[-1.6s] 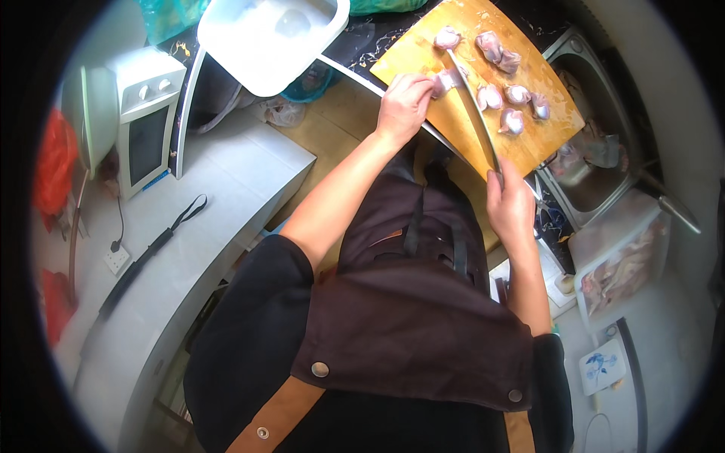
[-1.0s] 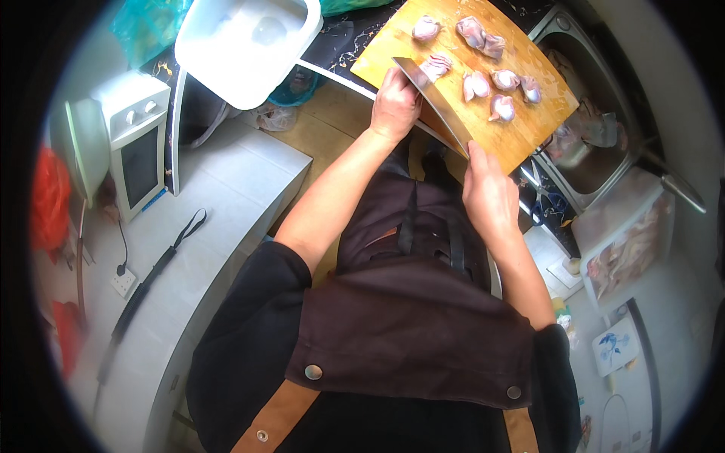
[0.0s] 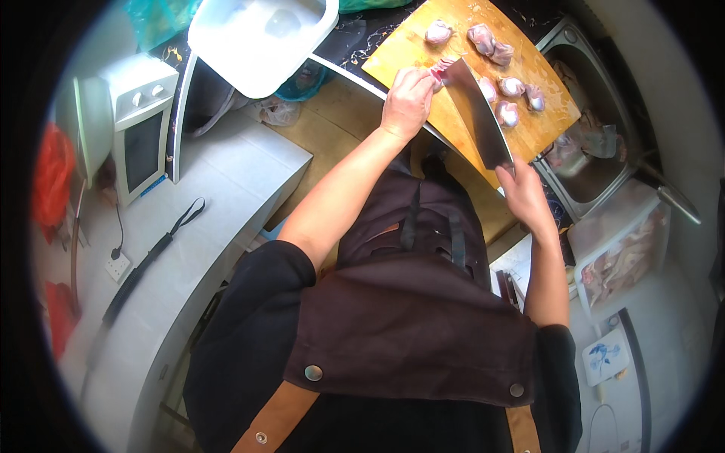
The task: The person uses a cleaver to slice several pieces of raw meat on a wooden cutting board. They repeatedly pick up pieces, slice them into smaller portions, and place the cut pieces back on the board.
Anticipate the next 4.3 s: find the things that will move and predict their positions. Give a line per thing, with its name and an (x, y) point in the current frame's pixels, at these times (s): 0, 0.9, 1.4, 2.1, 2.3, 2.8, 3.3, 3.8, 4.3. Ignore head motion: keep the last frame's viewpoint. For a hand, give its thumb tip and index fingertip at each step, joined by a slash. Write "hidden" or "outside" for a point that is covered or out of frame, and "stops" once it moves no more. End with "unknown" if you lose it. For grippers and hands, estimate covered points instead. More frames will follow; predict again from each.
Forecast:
steel cleaver: (481, 118) (440, 101) (449, 94) (450, 108) (444, 102) (429, 90) (440, 88) (469, 116) (441, 101)
left hand: (433, 86)/(436, 83) (425, 90)/(430, 78) (425, 87)/(429, 80) (427, 86)/(429, 80) (424, 87)/(426, 79) (418, 88)/(422, 82) (421, 85)/(423, 79) (426, 83)/(425, 79) (421, 88)/(422, 82)
right hand: (500, 167)/(503, 164) (477, 154)/(477, 150) (477, 145)/(481, 139) (480, 159)/(482, 146) (480, 162)/(483, 154) (467, 146)/(469, 140) (470, 144)/(474, 140) (492, 176)/(497, 171) (477, 159)/(482, 159)

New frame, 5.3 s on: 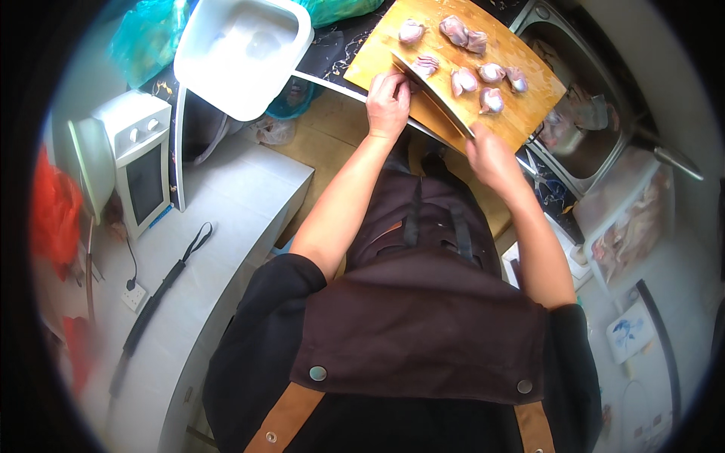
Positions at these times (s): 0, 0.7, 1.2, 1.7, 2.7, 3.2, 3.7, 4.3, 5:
steel cleaver: (435, 97) (431, 96) (404, 85) (407, 88) (448, 132) (453, 104) (456, 102) (432, 73) (431, 68)
pink raw meat piece: (423, 68) (421, 71) (420, 72) (418, 72) (442, 62) stops
pink raw meat piece: (411, 32) (411, 32) (411, 32) (411, 32) (411, 30) (394, 41) (391, 56) (399, 64) (400, 66)
left hand: (406, 82)/(404, 77) (407, 86)/(406, 81) (399, 89)/(399, 85) (397, 91)/(398, 85) (413, 36)/(402, 12) (390, 35)/(386, 30) (406, 80)/(405, 70) (395, 56)/(386, 52) (397, 59)/(388, 53)
right hand: (468, 141)/(474, 136) (470, 144)/(479, 146) (449, 133)/(458, 132) (446, 130)/(453, 127) (472, 183)/(476, 180) (466, 154)/(466, 156) (467, 154)/(466, 156) (452, 123)/(457, 117) (447, 117)/(453, 111)

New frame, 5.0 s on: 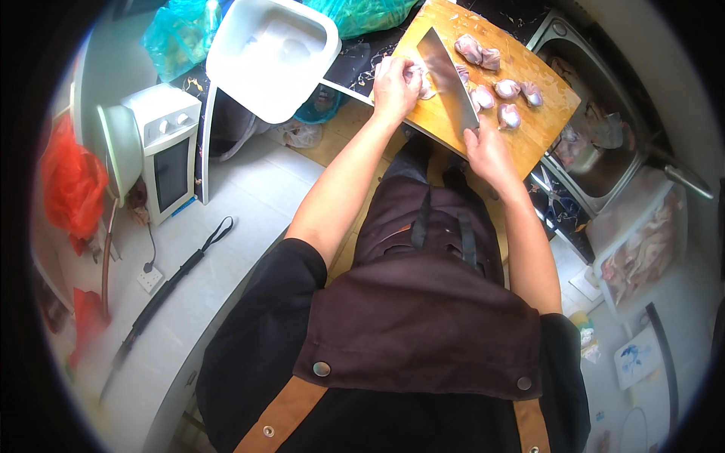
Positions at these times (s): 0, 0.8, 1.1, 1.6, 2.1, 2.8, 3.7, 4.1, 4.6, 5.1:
steel cleaver: (451, 83) (448, 81) (446, 80) (446, 84) (433, 86) (431, 54) (454, 90) (429, 90) stops
left hand: (420, 73)/(411, 66) (419, 75)/(411, 64) (420, 76)/(414, 65) (419, 78)/(415, 66) (421, 79)/(414, 65) (424, 83)/(418, 65) (421, 89)/(429, 83) stops
right hand: (465, 130)/(471, 125) (463, 132)/(469, 126) (464, 129)/(472, 119) (461, 132)/(468, 133) (444, 140)/(449, 141) (436, 107)/(441, 105) (453, 141)/(459, 139) (443, 149)/(450, 136) (440, 143)/(446, 134) (440, 139)/(445, 133)

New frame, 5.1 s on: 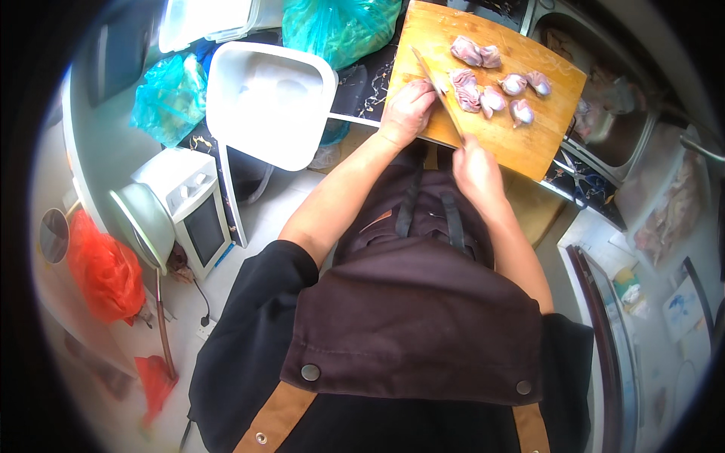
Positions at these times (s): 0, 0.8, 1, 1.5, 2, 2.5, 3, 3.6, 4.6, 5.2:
steel cleaver: (441, 96) (447, 114) (431, 85) (429, 77) (477, 134) (444, 115) (437, 104) (478, 134) (436, 110) (464, 121)
right hand: (461, 149)/(464, 140) (471, 168)/(474, 154) (456, 142)/(459, 129) (454, 134)/(456, 127) (495, 191)/(494, 180) (468, 173)/(470, 160) (459, 158)/(463, 155) (500, 186)/(500, 174) (461, 169)/(465, 161) (486, 174)/(488, 165)

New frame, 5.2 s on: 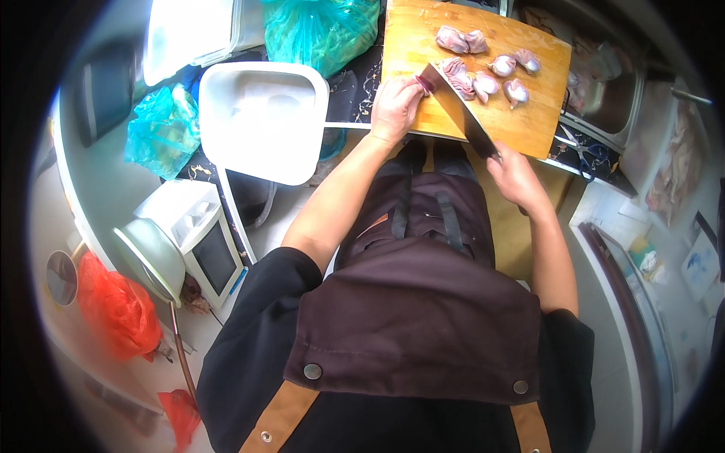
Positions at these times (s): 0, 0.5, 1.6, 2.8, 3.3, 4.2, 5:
steel cleaver: (459, 111) (438, 114) (422, 101) (449, 115) (420, 116) (451, 121) (396, 91)
left hand: (421, 94)/(422, 88) (416, 98)/(420, 89) (413, 99)/(420, 88) (403, 100)/(402, 93) (409, 103)/(416, 86) (410, 98)/(408, 92) (412, 101)/(414, 85)
right hand: (490, 160)/(489, 151) (468, 164)/(469, 149) (464, 148)/(465, 142) (481, 174)/(478, 154) (454, 172)/(457, 156) (473, 171)/(475, 159) (437, 142)/(439, 138)

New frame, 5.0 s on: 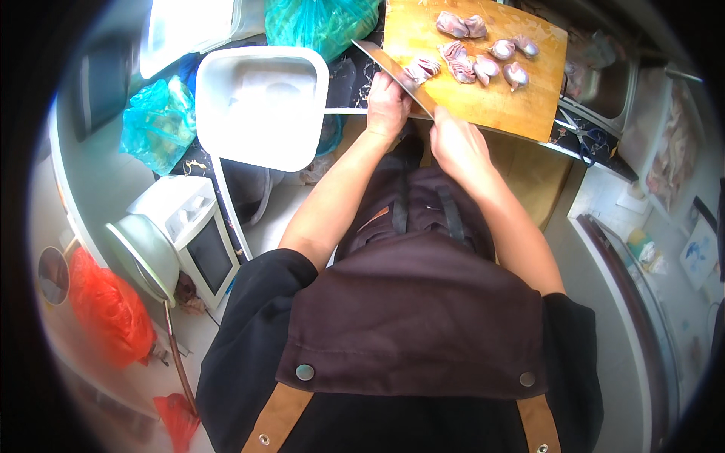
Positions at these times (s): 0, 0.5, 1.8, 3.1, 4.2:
steel cleaver: (397, 76) (395, 69) (410, 96) (414, 100) (446, 111)
left hand: (412, 87)/(414, 71) (408, 89)/(408, 79) (402, 91)/(402, 82) stops
right hand: (440, 125)/(441, 122) (433, 117)/(436, 117) (448, 146)/(452, 145) (456, 153)/(458, 147) (476, 158)/(480, 154)

